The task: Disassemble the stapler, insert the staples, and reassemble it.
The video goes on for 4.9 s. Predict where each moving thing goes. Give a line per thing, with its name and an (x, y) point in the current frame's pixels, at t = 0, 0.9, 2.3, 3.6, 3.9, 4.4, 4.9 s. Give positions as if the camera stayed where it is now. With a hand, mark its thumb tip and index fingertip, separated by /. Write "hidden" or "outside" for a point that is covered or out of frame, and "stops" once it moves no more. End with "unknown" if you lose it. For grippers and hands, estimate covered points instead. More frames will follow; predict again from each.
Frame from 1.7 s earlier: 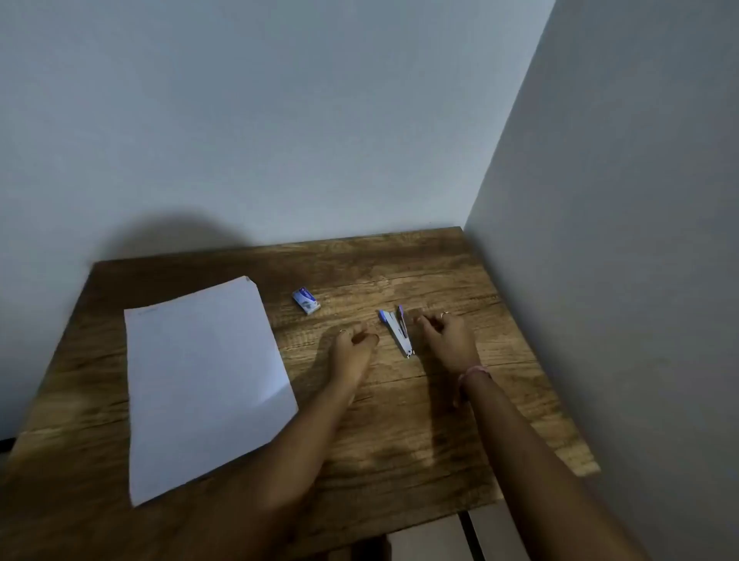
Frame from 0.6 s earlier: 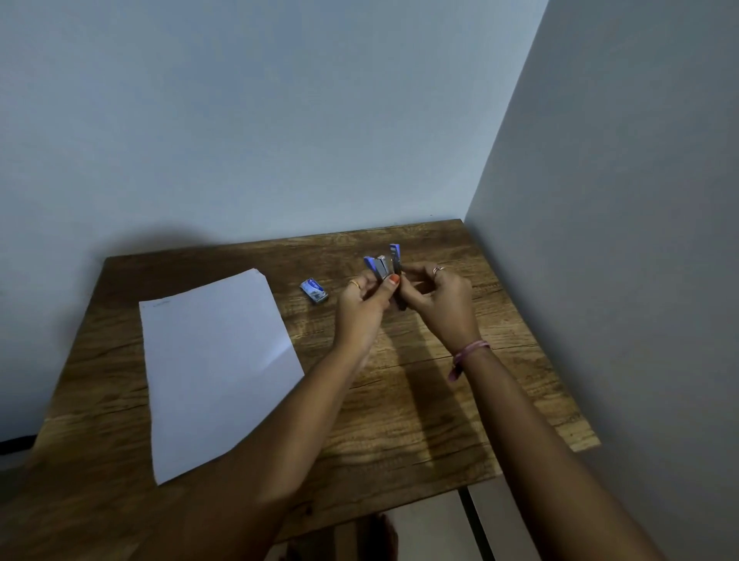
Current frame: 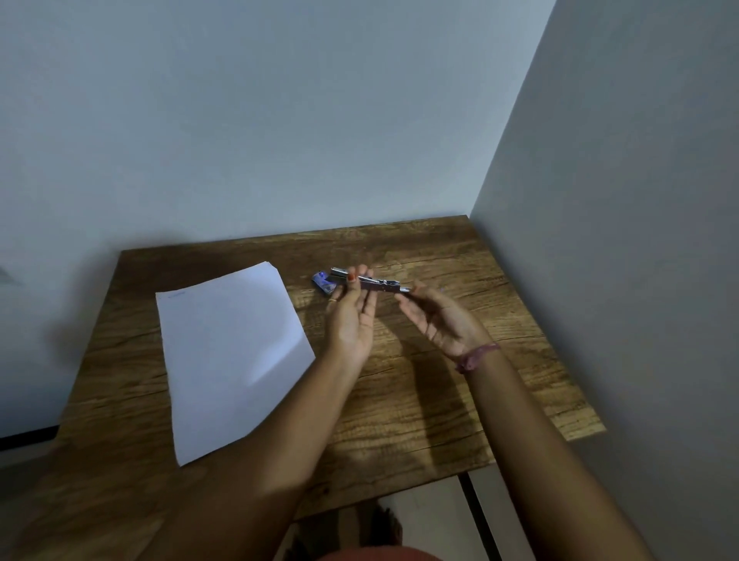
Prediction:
metal stapler with blue tips: (369, 282) (388, 313) (401, 304) (385, 317) stops
left hand: (360, 278)/(360, 266) (369, 289)/(370, 277) (375, 297)/(399, 305) (388, 301)/(394, 298) (390, 303)/(395, 302) stops
right hand: (411, 292)/(409, 284) (377, 291)/(378, 289) (426, 269)/(420, 268) (408, 284)/(403, 283) (402, 294)/(400, 294) (397, 302)/(395, 294) (394, 308)/(397, 298)

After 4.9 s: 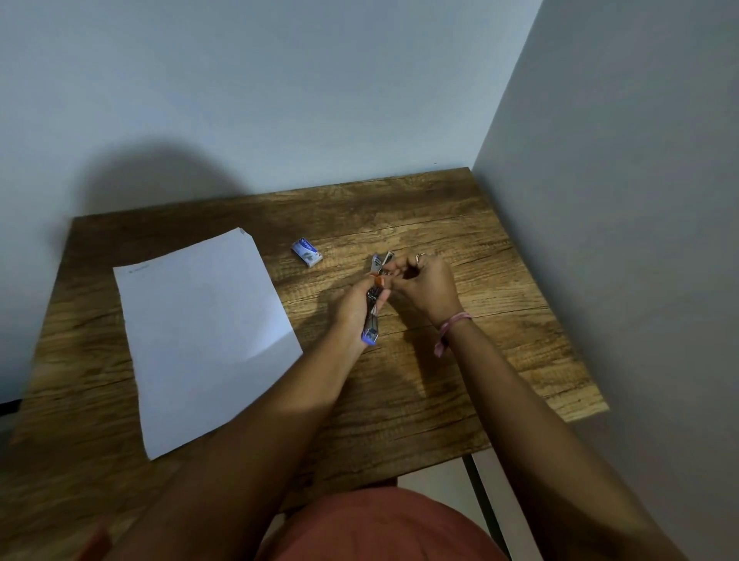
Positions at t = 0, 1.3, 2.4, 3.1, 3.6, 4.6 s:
metal stapler with blue tips: (375, 297) (376, 304) (363, 306) (360, 304) (357, 290) (359, 277)
left hand: (379, 278)/(381, 278) (376, 282)/(384, 284) (367, 290)/(383, 287) (363, 283)/(376, 278) (360, 274)/(366, 261) (358, 263)/(362, 255)
right hand: (382, 282)/(386, 271) (384, 287)/(383, 285) (416, 281)/(398, 257) (417, 270)/(411, 234) (414, 271)/(403, 230) (442, 242)/(451, 196)

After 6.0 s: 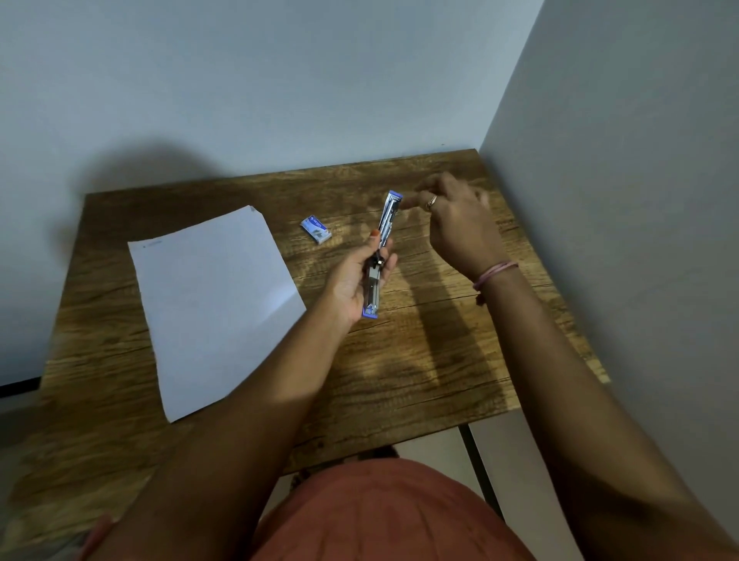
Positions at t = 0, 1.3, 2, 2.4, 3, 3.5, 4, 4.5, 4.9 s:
metal stapler with blue tips: (379, 256) (373, 252) (371, 255) (372, 256) (373, 255) (360, 258) (360, 248) stops
left hand: (382, 238)/(389, 240) (375, 238)/(383, 235) (374, 237)/(382, 238) (376, 239)/(386, 237) (378, 239)/(384, 240) (365, 240)/(376, 243) (365, 233)/(370, 229) (361, 231)/(365, 223) (367, 249)/(365, 237)
right hand: (442, 210)/(406, 200) (444, 214)/(415, 187) (448, 199)/(432, 151) (422, 204)/(410, 184) (391, 210)/(398, 199) (423, 203)/(413, 176) (425, 224)/(412, 184) (441, 209)/(445, 164) (442, 235)/(432, 197)

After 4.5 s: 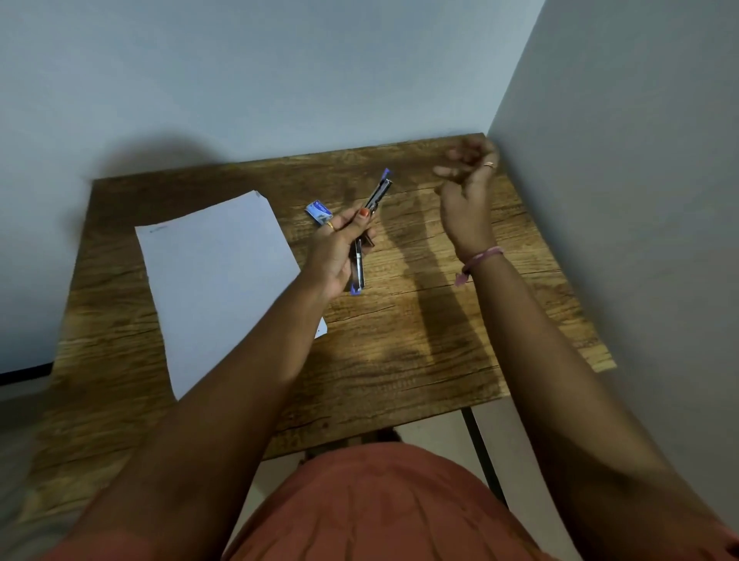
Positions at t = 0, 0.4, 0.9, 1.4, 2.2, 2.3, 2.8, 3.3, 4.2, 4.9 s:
metal stapler with blue tips: (360, 231) (359, 233) (369, 225) (360, 238) (374, 221) (380, 221) (396, 219) stops
small blue and white staple box: (320, 213) (320, 213) (320, 213) (320, 213) (320, 213) (320, 213) (320, 213) (321, 216) (345, 268) (366, 286)
left hand: (366, 215)/(370, 206) (372, 233)/(369, 221) (377, 232)/(378, 209) (360, 244)/(361, 221) (321, 188)/(349, 206) (320, 188)/(342, 204) (310, 223)/(306, 197) (320, 227)/(324, 204) (347, 275)/(346, 251) (366, 292)/(363, 274)
right hand: (447, 191)/(451, 145) (447, 219)/(438, 180) (412, 229)/(406, 206) (407, 248)/(399, 236) (421, 230)/(415, 233) (427, 233)/(420, 237) (446, 233)/(444, 236) (444, 242)/(439, 241) (426, 257)/(429, 246) (371, 287)/(377, 295)

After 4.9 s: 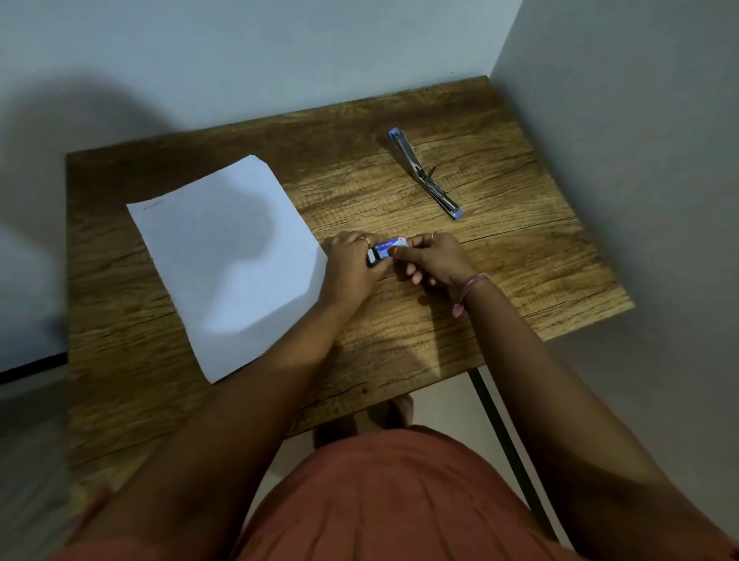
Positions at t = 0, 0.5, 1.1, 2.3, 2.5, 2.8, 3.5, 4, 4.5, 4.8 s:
short silver strip of staples: hidden (383, 254) (380, 253) (377, 250) (379, 251) (377, 249) (374, 248) (404, 209) (397, 214) (397, 214)
left hand: (388, 255)/(382, 237) (376, 264)/(371, 227) (379, 263)/(369, 226) (373, 262)/(362, 222) stops
right hand: (393, 249)/(399, 257) (415, 242)/(422, 252) (396, 206)/(397, 204) (391, 249)/(386, 244) (396, 238)/(399, 240) (376, 237)/(379, 231) (377, 248)/(386, 240) (409, 210)/(421, 212) (417, 226)/(416, 227) (419, 259)/(415, 232)

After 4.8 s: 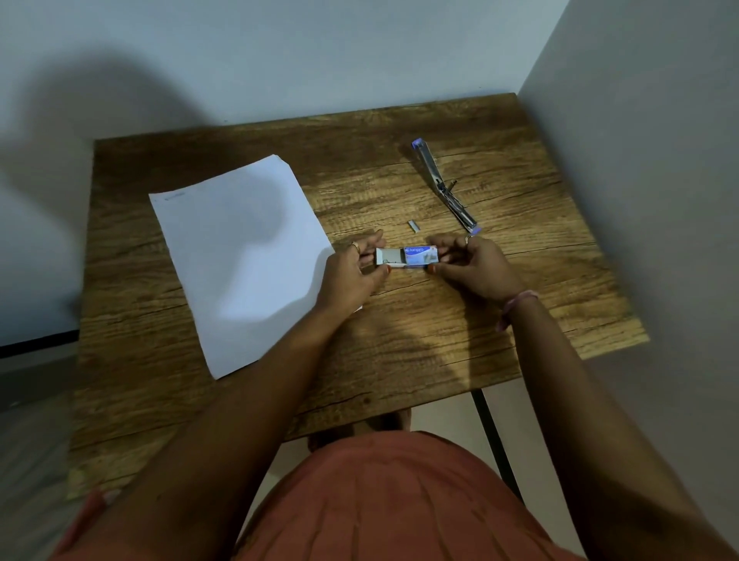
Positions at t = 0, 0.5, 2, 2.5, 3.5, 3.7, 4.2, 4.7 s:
metal stapler with blue tips: (442, 190) (442, 190) (442, 190) (442, 190) (456, 200) (452, 191) (441, 162) (421, 151)
small blue and white staple box: (411, 256) (389, 254) (359, 181) (355, 188) (355, 188) (355, 188) (355, 188) hidden
short silver strip of staples: (413, 226) (413, 226) (419, 220) (476, 245) (483, 247) (486, 239) (472, 187) (442, 175)
left hand: (387, 268)/(377, 231) (378, 267)/(363, 230) (376, 198)/(349, 151) (431, 181)/(435, 167) (455, 185)/(461, 183) (447, 193)/(454, 175) (438, 168)/(443, 141) (419, 159)/(419, 132)
right hand: (432, 273)/(430, 244) (392, 268)/(399, 253) (422, 224)/(423, 224) (480, 254)/(481, 246) (487, 253)/(486, 247) (492, 251)/(494, 243) (475, 199)/(481, 183) (449, 183)/(452, 171)

